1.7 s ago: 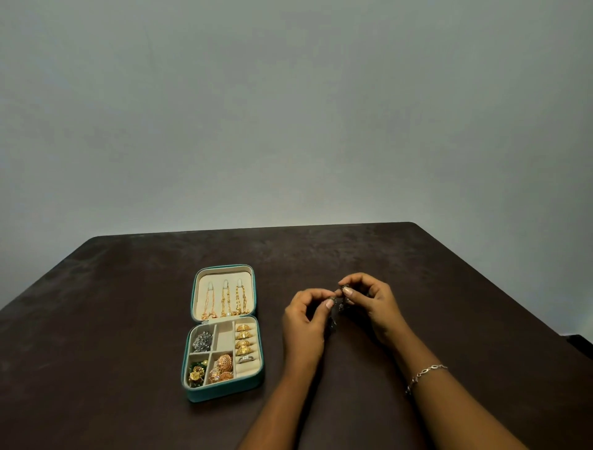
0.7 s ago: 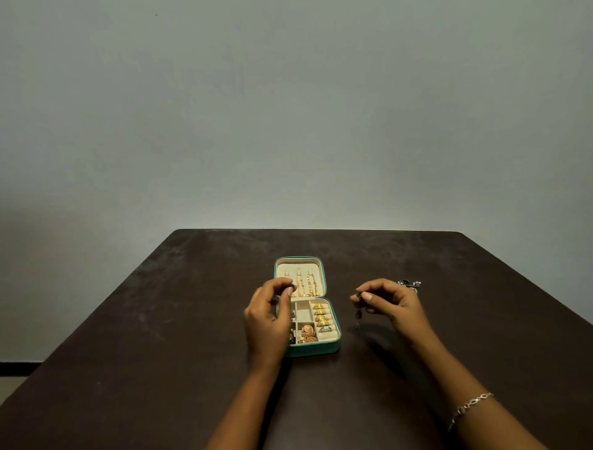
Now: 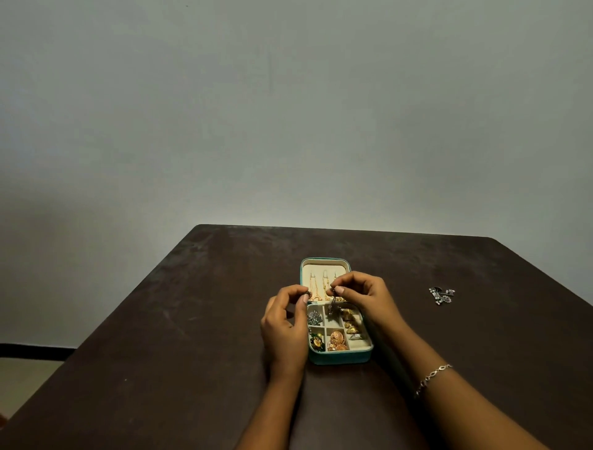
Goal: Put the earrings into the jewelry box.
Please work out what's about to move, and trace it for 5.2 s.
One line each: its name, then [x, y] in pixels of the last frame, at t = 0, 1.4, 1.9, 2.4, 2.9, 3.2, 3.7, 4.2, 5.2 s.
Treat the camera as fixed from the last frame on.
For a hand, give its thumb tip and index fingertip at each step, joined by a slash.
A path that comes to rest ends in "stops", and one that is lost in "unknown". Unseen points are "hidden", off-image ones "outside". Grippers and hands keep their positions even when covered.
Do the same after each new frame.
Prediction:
dark beaded dangling earring: [334, 307] [335, 319] hidden hidden hidden hidden hidden hidden hidden
dark beaded dangling earring: [309, 298] [338, 300] [335, 309] [331, 314] hidden hidden hidden hidden hidden
left hand: [302, 295]/[307, 291] [333, 283]/[337, 278] [333, 292]/[340, 286] [328, 298]/[331, 296] [335, 290]/[326, 293] [421, 340]/[409, 336] [452, 331]/[441, 336] [443, 292]/[435, 302] [439, 292]/[442, 283]
right hand: [336, 289]/[331, 286] [349, 285]/[342, 277] [355, 285]/[345, 279] [355, 284]/[344, 280] [362, 289]/[352, 284] [397, 322]/[384, 311] [477, 329]/[471, 319] [450, 295]/[451, 291] [448, 274]/[443, 281]

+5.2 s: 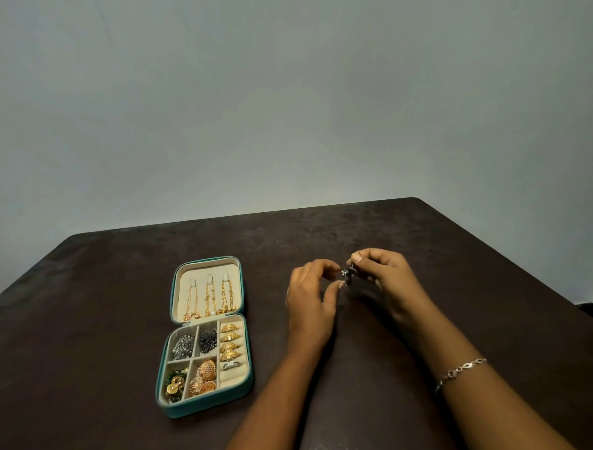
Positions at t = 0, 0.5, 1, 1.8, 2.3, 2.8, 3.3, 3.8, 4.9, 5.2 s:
silver dangling earring with pale beads: [349, 273] [341, 288] [336, 289] [340, 287] [334, 286] [339, 283] [345, 272] [330, 282] [343, 271] [327, 277]
left hand: [340, 279]/[341, 269] [335, 272]/[335, 273] [332, 274]/[336, 273] [333, 276]/[336, 277] [331, 275]/[334, 267] [331, 282]/[336, 274] [340, 288]/[343, 279] [327, 277]/[329, 274] [326, 264]/[332, 265] [325, 270]/[324, 256]
right hand: [351, 256]/[346, 265] [339, 277]/[329, 274] [336, 287]/[328, 269] [340, 273]/[331, 259] [341, 267]/[330, 259] [344, 262]/[332, 253] [354, 254]/[350, 244] [339, 278]/[338, 277] [333, 274]/[332, 276] [329, 276]/[325, 276]

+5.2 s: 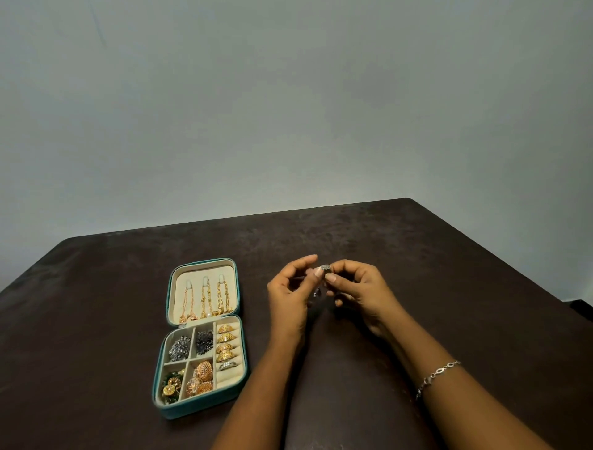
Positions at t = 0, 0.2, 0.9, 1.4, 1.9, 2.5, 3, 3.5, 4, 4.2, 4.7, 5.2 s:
silver dangling earring with pale beads: [322, 277] [322, 278] [328, 292] [334, 339] [334, 335] [324, 286] [330, 285] [326, 286] [326, 284] [321, 285] [323, 287] [316, 280]
left hand: [319, 270]/[318, 256] [321, 269]/[325, 267] [328, 270]/[337, 280] [308, 275]/[316, 278] [291, 280]/[304, 282] [336, 292]/[328, 281] [332, 291]/[330, 279] [338, 290]/[332, 279] [316, 277]/[318, 275] [307, 278]/[314, 280] [322, 282]/[320, 272] [312, 279]/[316, 273]
right hand: [324, 277]/[319, 276] [322, 278]/[318, 281] [330, 274]/[329, 272] [332, 307]/[328, 303] [320, 324]/[314, 321] [330, 278]/[331, 278] [329, 283]/[320, 269] [330, 281]/[324, 270] [329, 288]/[322, 277] [331, 287]/[325, 277] [325, 277]/[325, 277] [349, 261]/[343, 260]

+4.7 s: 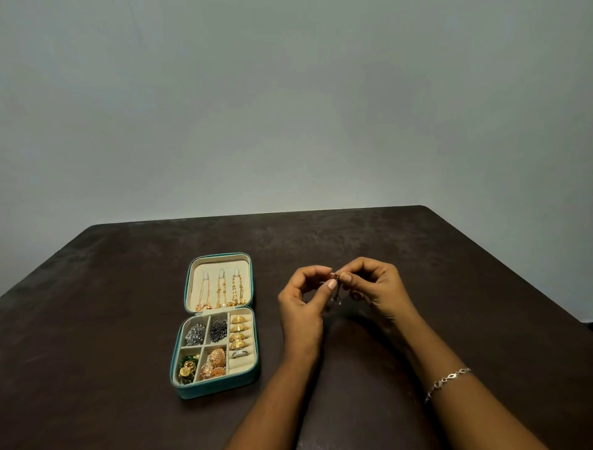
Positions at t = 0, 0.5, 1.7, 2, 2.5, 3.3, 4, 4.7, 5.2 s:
silver dangling earring with pale beads: [335, 287] [329, 279] [320, 285] [319, 286] [319, 288] [325, 289] [284, 322] [152, 330] [153, 321]
silver dangling earring with pale beads: [357, 275] [357, 275] [339, 286] [332, 283] [334, 295] [345, 281] [343, 314] [241, 306] [215, 321]
left hand: [334, 282]/[333, 272] [324, 278]/[329, 273] [331, 283]/[333, 277] [331, 283]/[333, 278] [333, 283]/[337, 284] [324, 279]/[333, 272] [269, 292]/[286, 288] [155, 311]/[150, 296] [155, 309]/[154, 293]
right hand: [338, 277]/[337, 277] [361, 263]/[356, 262] [342, 273]/[343, 267] [333, 281]/[332, 271] [341, 285]/[330, 275] [348, 271]/[342, 267] [345, 283]/[338, 285] [251, 274]/[242, 276] [221, 300]/[214, 300]

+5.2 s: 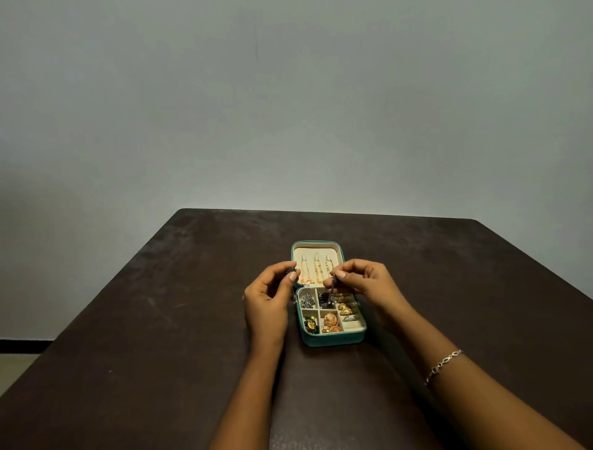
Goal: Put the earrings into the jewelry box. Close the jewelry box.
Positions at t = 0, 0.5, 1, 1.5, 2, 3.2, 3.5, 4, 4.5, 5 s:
silver dangling earring with pale beads: [294, 283] [304, 282] [322, 286] [327, 298] hidden hidden hidden hidden hidden hidden
left hand: [294, 274]/[297, 261] [303, 275]/[306, 262] [325, 277]/[327, 265] [326, 289]/[331, 278] [292, 280]/[300, 269] [293, 289]/[295, 263] [287, 265]/[282, 260] [291, 265]/[301, 262] [292, 262]/[304, 256] [287, 265]/[305, 257]
right hand: [337, 274]/[331, 274] [336, 284]/[331, 274] [356, 269]/[345, 272] [358, 270]/[345, 276] [363, 288]/[347, 288] [358, 303]/[354, 262] [366, 257]/[345, 267] [371, 264]/[347, 263] [377, 266]/[348, 263] [392, 269]/[360, 272]

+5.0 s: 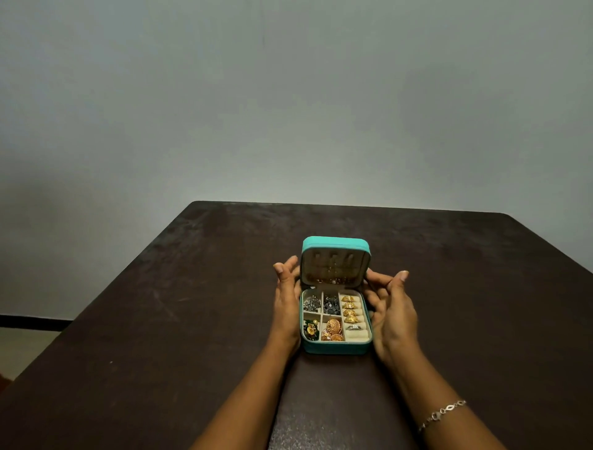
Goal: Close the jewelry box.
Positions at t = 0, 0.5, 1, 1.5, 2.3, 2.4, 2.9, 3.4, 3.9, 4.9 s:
teal jewelry box: [335, 302] [338, 315] stops
left hand: [284, 263]/[308, 254] [286, 263]/[320, 267] [287, 263]/[309, 265] [305, 294]/[326, 287] [309, 289]/[329, 285] [311, 291]/[321, 292] [295, 287]/[298, 288] [289, 325]/[293, 329] [326, 334]/[306, 342] [332, 338]/[311, 273]
right hand: [399, 270]/[364, 273] [398, 278]/[373, 294] [350, 324]/[355, 275] [342, 354]/[342, 291] [345, 353]/[343, 294] [346, 353]/[343, 294] [344, 348]/[345, 293] [340, 345]/[344, 293] [341, 354]/[345, 287] [325, 331]/[331, 349]

